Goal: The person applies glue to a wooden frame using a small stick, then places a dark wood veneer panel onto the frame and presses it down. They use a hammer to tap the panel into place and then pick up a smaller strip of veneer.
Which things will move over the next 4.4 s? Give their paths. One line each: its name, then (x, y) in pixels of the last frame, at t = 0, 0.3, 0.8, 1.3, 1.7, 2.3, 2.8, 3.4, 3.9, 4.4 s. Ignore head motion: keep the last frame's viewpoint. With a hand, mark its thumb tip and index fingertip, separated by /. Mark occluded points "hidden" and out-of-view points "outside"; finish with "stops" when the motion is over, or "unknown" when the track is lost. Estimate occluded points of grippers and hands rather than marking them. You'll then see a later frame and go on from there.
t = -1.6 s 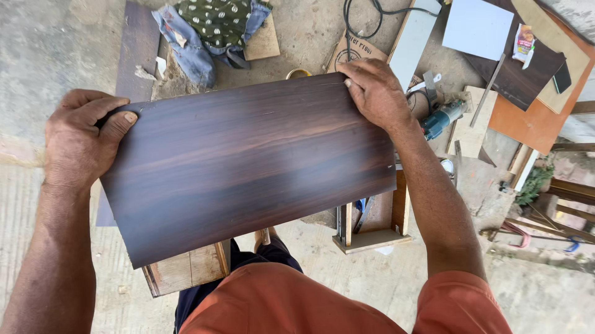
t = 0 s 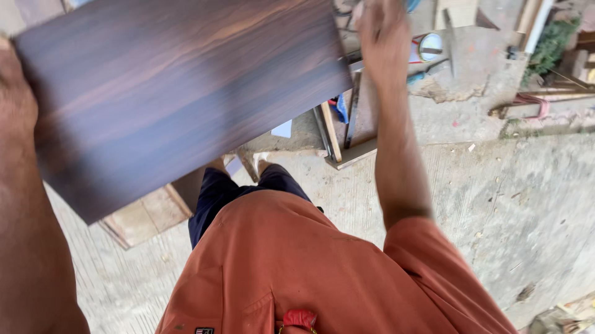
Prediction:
dark wood veneer panel: (177, 88) (184, 82) (193, 88) (192, 86) (216, 84) (198, 81) (194, 69) (189, 76) (185, 70) (172, 79)
left hand: (11, 43)/(19, 45) outside/(8, 53) outside outside/(3, 31) (7, 29)/(9, 29) outside outside outside outside outside
right hand: (370, 14)/(375, 6) (335, 64)/(343, 45) (361, 48)/(372, 64) (365, 65)/(380, 97) (395, 77)/(389, 74) (344, 71)/(361, 52) (340, 111)/(335, 59) (261, 73)/(281, 41) (273, 61)/(291, 41) (271, 62)/(288, 46)

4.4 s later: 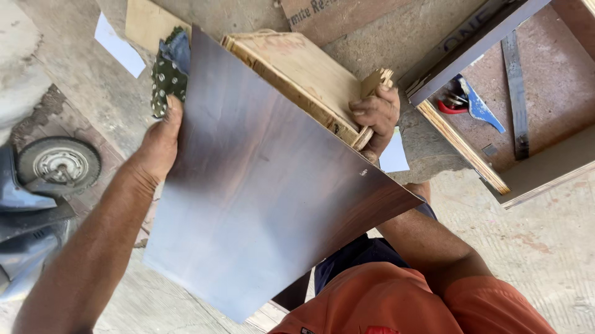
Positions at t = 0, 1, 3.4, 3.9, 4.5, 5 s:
dark wood veneer panel: (265, 181) (277, 172) (175, 273) (159, 282) (153, 269) (225, 197)
left hand: (170, 97)/(198, 110) (165, 134)/(197, 97) (221, 299)/(209, 297) (202, 311)/(195, 308) (230, 296)/(216, 291) (163, 209)/(155, 198)
right hand: (334, 146)/(350, 111) (329, 146)/(369, 104) unknown

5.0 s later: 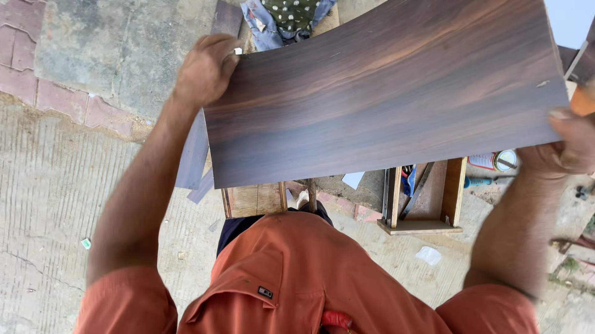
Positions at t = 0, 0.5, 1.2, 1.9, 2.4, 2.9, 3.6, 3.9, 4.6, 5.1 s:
dark wood veneer panel: (386, 97) (358, 113) (335, 108) (303, 146) (275, 158) (295, 159) (323, 160) (341, 155) (329, 154) (334, 142)
left hand: (235, 59)/(237, 47) (253, 71)/(256, 49) (250, 68)/(244, 45) (240, 66)/(238, 64) unknown
right hand: (520, 103)/(552, 105) (417, 178)/(402, 158) (299, 144)/(313, 141) (295, 184)/(292, 193) (299, 187)/(292, 201) (289, 190)/(276, 209) (288, 190)/(272, 203) (302, 197)/(285, 211) (297, 202)/(281, 197) (299, 195)/(282, 197)

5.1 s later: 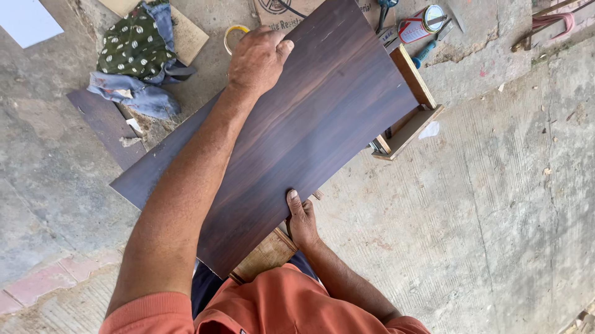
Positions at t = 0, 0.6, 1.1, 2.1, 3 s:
dark wood veneer panel: (284, 135) (287, 131) (291, 121) (274, 136) (287, 134)
left hand: (293, 43)/(281, 38) (299, 42)/(282, 30) (315, 31)/(296, 28) (133, 190)/(132, 157) (114, 167)/(167, 157)
right hand: (294, 194)/(282, 205) (374, 157)/(389, 148) (380, 29)/(387, 11) (397, 23)/(402, 21) (415, 42)/(406, 44)

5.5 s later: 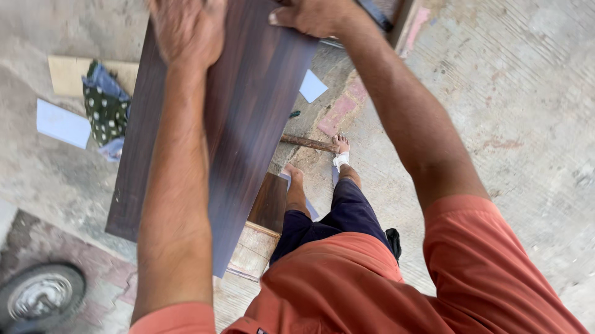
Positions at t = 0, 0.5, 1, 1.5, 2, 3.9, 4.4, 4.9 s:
dark wood veneer panel: (214, 116) (216, 144) (212, 156) stops
right hand: (265, 13)/(271, 8) outside (241, 36)/outside (233, 53)/(223, 13) (232, 40)/outside unknown

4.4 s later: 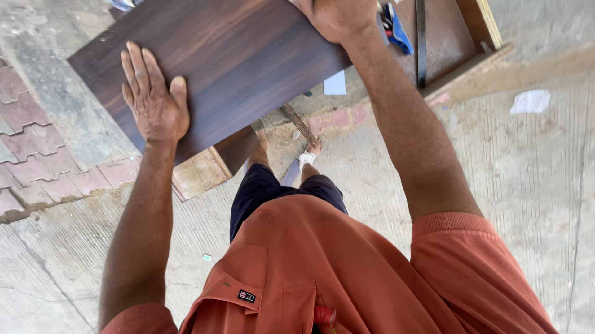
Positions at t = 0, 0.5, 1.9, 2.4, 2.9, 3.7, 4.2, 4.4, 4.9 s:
wooden-handled hammer: (297, 122) (297, 122) (297, 122) (300, 130) (293, 118) (154, 197) (134, 168) (117, 156) (101, 128)
left hand: (180, 77)/(144, 48) (284, 15)/outside (225, 125)/(193, 97) (301, 96)/(276, 99) (301, 122)/(287, 106) (169, 200)/(147, 178) (140, 170)/(127, 146) (132, 158)/(115, 134) (117, 136)/(89, 108)

